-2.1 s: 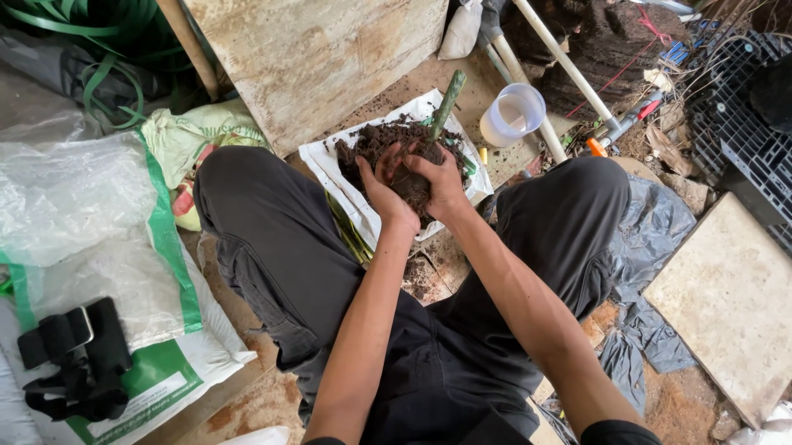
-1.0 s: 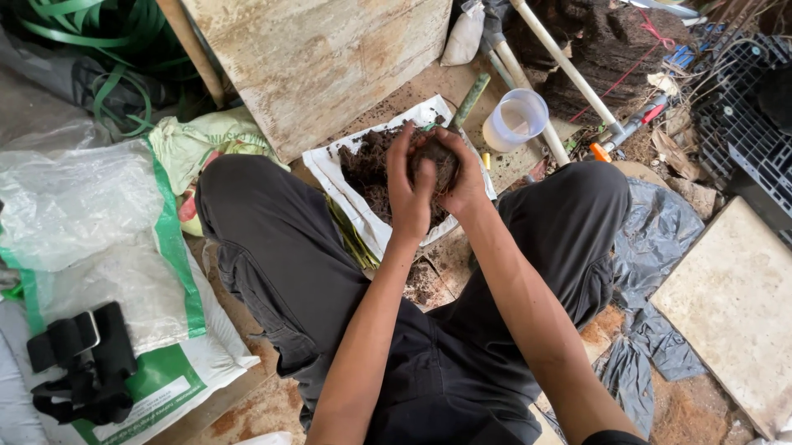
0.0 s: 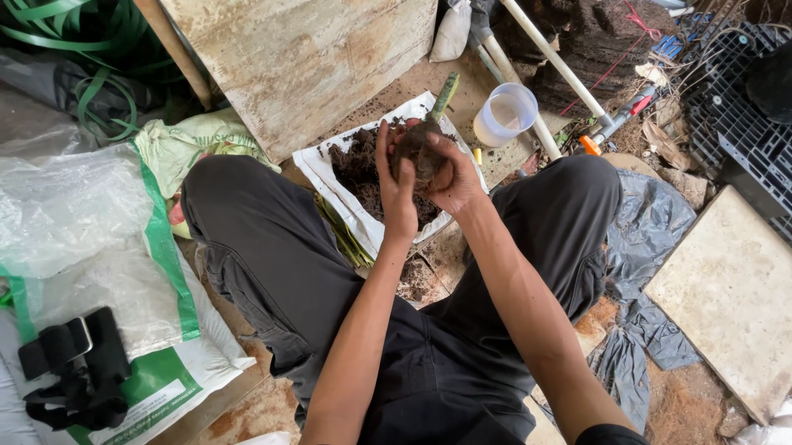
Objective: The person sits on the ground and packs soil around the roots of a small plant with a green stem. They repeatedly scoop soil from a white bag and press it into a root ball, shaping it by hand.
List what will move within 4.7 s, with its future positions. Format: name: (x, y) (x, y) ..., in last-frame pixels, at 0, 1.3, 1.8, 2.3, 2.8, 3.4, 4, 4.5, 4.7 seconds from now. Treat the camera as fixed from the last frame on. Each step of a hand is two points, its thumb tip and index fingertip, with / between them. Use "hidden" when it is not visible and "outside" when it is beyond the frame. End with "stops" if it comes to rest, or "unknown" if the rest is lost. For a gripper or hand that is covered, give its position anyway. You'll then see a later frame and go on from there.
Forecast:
green-stemmed plant with soil root ball: (420, 151) (415, 151) (411, 152) (416, 150) (430, 157) (425, 153) (424, 153) (405, 170) (388, 173)
left hand: (406, 164)/(385, 124) (381, 157)/(400, 130) (373, 155)/(394, 137) (385, 156)/(373, 122) (424, 162)/(414, 131) (423, 170)/(404, 135) (403, 169)/(400, 128) (388, 158)/(385, 150) (372, 164)/(367, 156)
right hand: (435, 141)/(414, 128) (411, 160)/(412, 137) (422, 156)/(412, 136) (421, 147)/(412, 131) (438, 136)/(427, 131) (437, 130)/(417, 130) (443, 121)/(410, 128) (445, 115)/(428, 127) (443, 134)/(434, 143)

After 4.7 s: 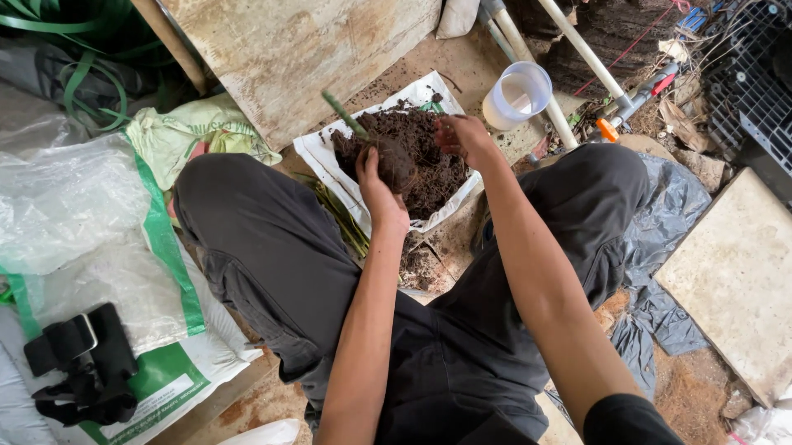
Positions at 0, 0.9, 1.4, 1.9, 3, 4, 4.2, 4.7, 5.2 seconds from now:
left hand: (373, 153)/(368, 143) (369, 160)/(350, 164) (371, 160)/(352, 167) (374, 159)/(355, 164) (378, 156)/(360, 158) stops
right hand: (447, 118)/(437, 127) (395, 173)/(410, 164) (402, 172)/(414, 187) (427, 142)/(421, 149) (430, 147)/(421, 132) (421, 149)/(405, 135) (421, 140)/(403, 130) (429, 152)/(425, 145) (426, 150)/(414, 144)

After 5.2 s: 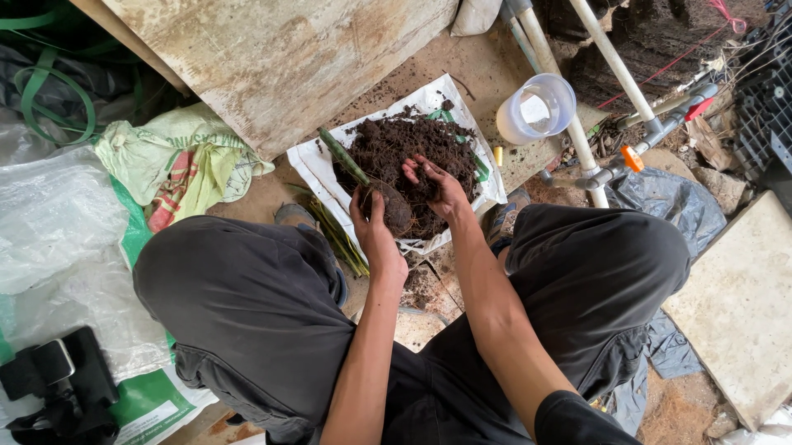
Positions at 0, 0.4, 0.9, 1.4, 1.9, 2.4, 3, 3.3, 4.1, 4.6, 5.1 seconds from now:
green-stemmed plant with soil root ball: (386, 204) (387, 204) (398, 191) (409, 187) (402, 189) (424, 195) (424, 198) (410, 190) (418, 180) (411, 187) (423, 192)
left hand: (376, 195)/(357, 186) (376, 194)/(357, 185) (377, 188)/(372, 176) (387, 180)/(389, 162) (397, 181)/(397, 161) (404, 190)/(410, 161) (413, 196)/(398, 150) (362, 172)/(371, 150) (443, 207)/(405, 157) (408, 199)/(399, 156) (452, 223)/(414, 159)
right hand: (429, 165)/(417, 155) (449, 150)/(424, 142) (462, 134)/(431, 123) (454, 154)/(429, 149) (402, 203)/(413, 151) (449, 155)/(414, 149) (413, 166)/(406, 166) (435, 160)/(404, 158) (451, 145)/(420, 157) (455, 155)/(419, 153) (433, 159)/(420, 155)

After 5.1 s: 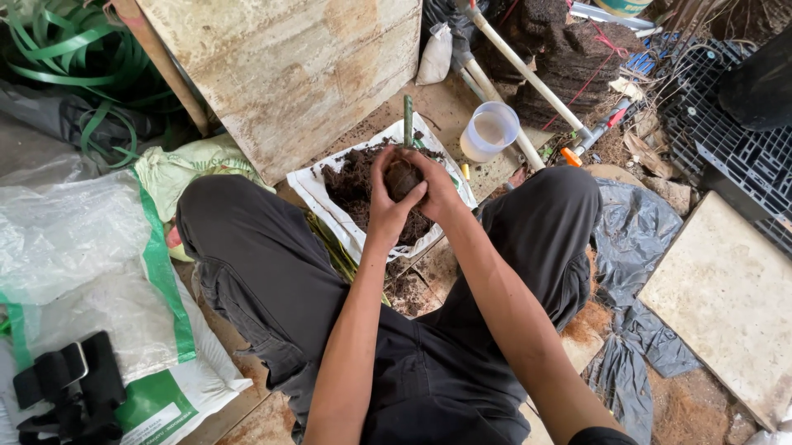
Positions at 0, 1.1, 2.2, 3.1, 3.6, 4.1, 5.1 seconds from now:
left hand: (426, 187)/(392, 145) (418, 184)/(392, 145) (372, 163)/(379, 154) (403, 176)/(373, 155) (412, 177)/(380, 153) (388, 170)/(383, 159) (374, 173)/(382, 158)
right hand: (408, 149)/(399, 153) (421, 144)/(404, 141) (391, 171)/(390, 151) (410, 153)/(402, 158) (416, 144)/(400, 156) (402, 166)/(397, 159) (392, 177)/(398, 163)

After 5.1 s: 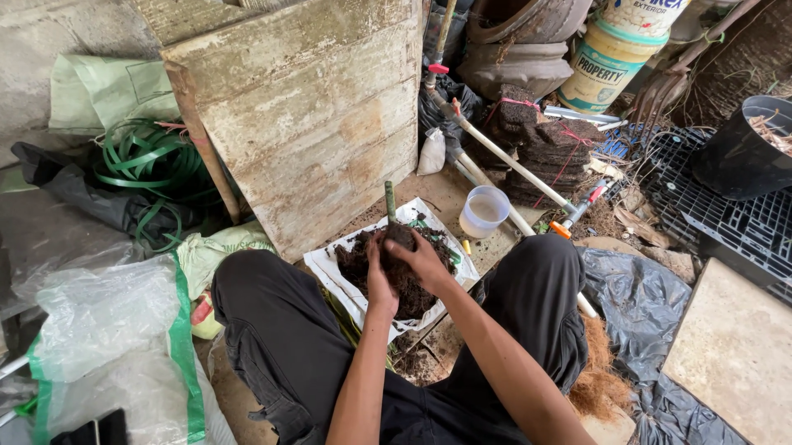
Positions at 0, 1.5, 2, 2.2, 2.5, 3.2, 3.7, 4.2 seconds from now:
green-stemmed plant with soil root ball: (396, 246) (393, 233) (384, 234) (386, 236) (388, 237) (377, 248) (372, 261) (364, 266)
left hand: (373, 244)/(381, 231) (395, 241)/(380, 222) (367, 240)/(371, 224) (368, 240)/(367, 226) (374, 239)/(371, 226) (373, 241)/(362, 246) (366, 244)/(348, 260) (361, 250)/(340, 275)
right hand: (389, 246)/(395, 234) (412, 223)/(398, 217) (395, 238)/(393, 220) (389, 244)/(395, 223) (384, 244)/(387, 220) (375, 244)/(382, 230) (400, 248)/(404, 250) (406, 265)/(410, 265)

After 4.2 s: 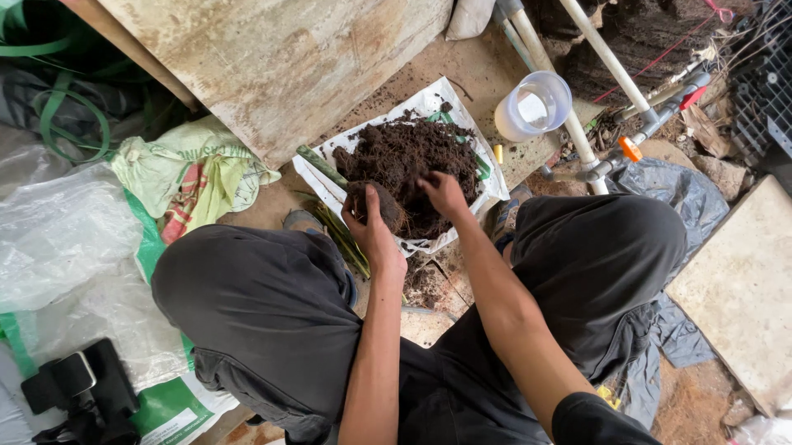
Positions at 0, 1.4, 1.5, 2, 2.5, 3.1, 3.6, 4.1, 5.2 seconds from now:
right hand: (419, 185)/(423, 182) (409, 182)/(431, 198) (415, 181)/(426, 181) (414, 208)/(418, 184) (420, 207)/(464, 190) (420, 215)/(437, 191) (439, 180)/(444, 160) (434, 205)/(449, 190) (436, 183)/(418, 186)

